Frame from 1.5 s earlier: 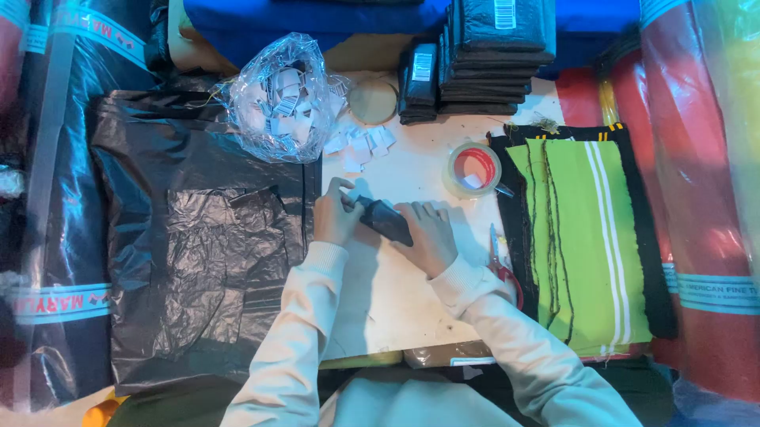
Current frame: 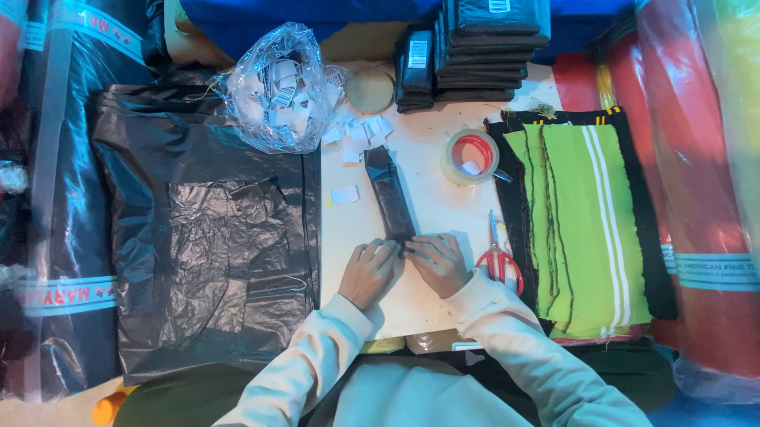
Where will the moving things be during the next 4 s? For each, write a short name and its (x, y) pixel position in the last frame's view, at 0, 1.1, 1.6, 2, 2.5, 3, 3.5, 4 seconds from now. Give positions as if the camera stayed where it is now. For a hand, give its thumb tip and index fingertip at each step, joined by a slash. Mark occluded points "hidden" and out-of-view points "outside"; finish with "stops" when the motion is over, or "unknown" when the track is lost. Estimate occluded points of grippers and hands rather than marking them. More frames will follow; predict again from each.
left hand: (398, 262)/(398, 254) (398, 256)/(391, 257) (397, 259)/(394, 258) (399, 255)/(398, 245) (392, 243)/(389, 244) (401, 234)/(394, 229) (398, 222)/(392, 226) (401, 228)/(390, 229)
right hand: (406, 253)/(406, 256) (406, 250)/(410, 253) (405, 249)/(408, 252) (404, 244)/(414, 248) (403, 237)/(407, 235) (400, 230)/(404, 227) (402, 234)/(405, 223) (404, 226)/(408, 225)

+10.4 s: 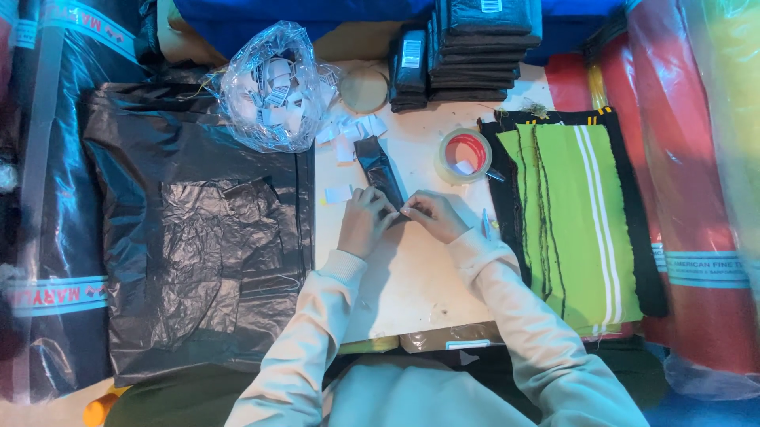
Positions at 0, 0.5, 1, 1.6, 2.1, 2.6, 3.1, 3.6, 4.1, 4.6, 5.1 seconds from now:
left hand: (395, 213)/(390, 214) (396, 238)/(390, 238) (398, 241)/(390, 240) (385, 218)/(381, 219) (387, 216)/(382, 216) (383, 214)/(377, 210) (381, 208)/(378, 212) (414, 256)/(398, 234) (415, 254)/(400, 232) (419, 256)/(400, 235) (412, 255)/(400, 240)
right hand: (405, 209)/(403, 210) (405, 229)/(405, 231) (404, 227)/(407, 233) (399, 227)/(402, 217) (393, 214)/(395, 207) (394, 211)/(396, 207) (396, 215)/(398, 208) (396, 202)/(384, 186) (387, 208)/(381, 189) (391, 211)/(384, 191) (423, 226)/(422, 223)

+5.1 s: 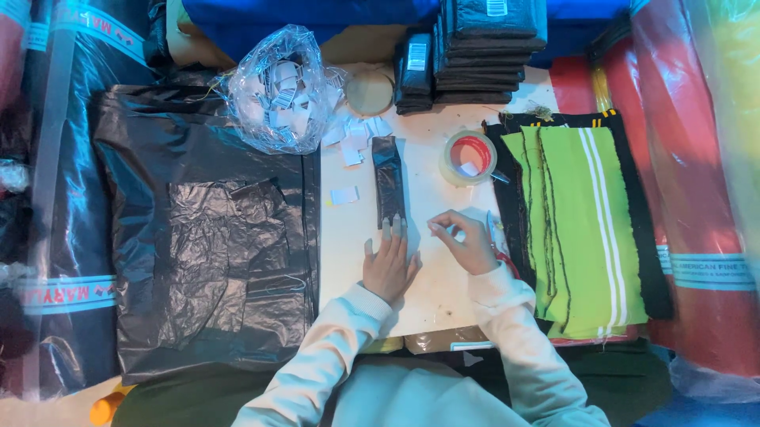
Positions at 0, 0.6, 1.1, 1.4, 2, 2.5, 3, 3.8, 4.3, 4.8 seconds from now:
red-handled scissors: (493, 249) (493, 249) (488, 253) (489, 257) (499, 231) (495, 208) (493, 203) (519, 175) stops
right hand: (429, 227)/(429, 223) (492, 287)/(508, 271) (483, 279)/(494, 256) (467, 275)/(496, 266) (490, 232)/(489, 241) (488, 205)/(483, 218) (487, 199)/(480, 216) (520, 194)/(532, 176) (527, 168)/(529, 155) (495, 149)/(496, 142)

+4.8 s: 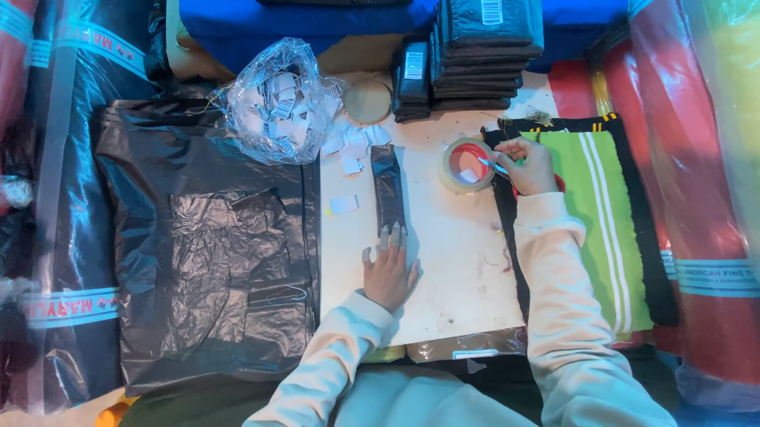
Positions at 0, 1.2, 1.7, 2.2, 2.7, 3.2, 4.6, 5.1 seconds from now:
left hand: (419, 264)/(404, 255) (420, 262)/(405, 240) (420, 263)/(404, 242) (419, 263)/(405, 244) (415, 262)/(405, 243) (418, 262)/(404, 244) (397, 242)/(384, 207) (397, 242)/(385, 207)
right hand: (494, 156)/(495, 148) (418, 210)/(425, 190) (402, 221)/(412, 208) (401, 222)/(409, 208) (391, 224)/(404, 204) stops

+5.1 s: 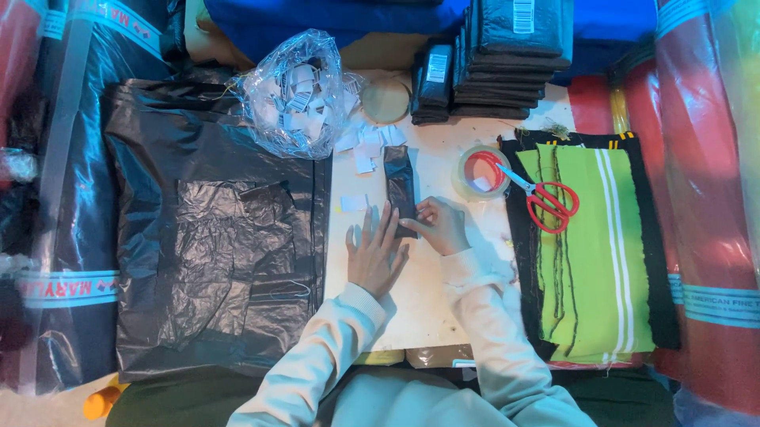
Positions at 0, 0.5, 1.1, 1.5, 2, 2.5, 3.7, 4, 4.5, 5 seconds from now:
narrow black plastic-wrapped package: (400, 192) (406, 205) (415, 262) (407, 253) (401, 260) (398, 264) (395, 256) (401, 248) stops
left hand: (406, 246)/(397, 210) (404, 253)/(399, 219) (418, 252)/(411, 236) (421, 247)/(414, 234) (407, 250)/(404, 235) (407, 253)/(406, 241) (411, 254)/(396, 232) (405, 241)/(385, 234) (402, 235)/(394, 236) (397, 230)/(391, 233)
right hand: (404, 222)/(414, 211) (423, 229)/(415, 226) (416, 258)/(426, 236) (420, 252)/(436, 238) (409, 260)/(421, 241) (404, 261)/(412, 249) (406, 257)/(423, 246) (406, 249)/(438, 238) (403, 250)/(430, 242) (400, 248)/(424, 243)

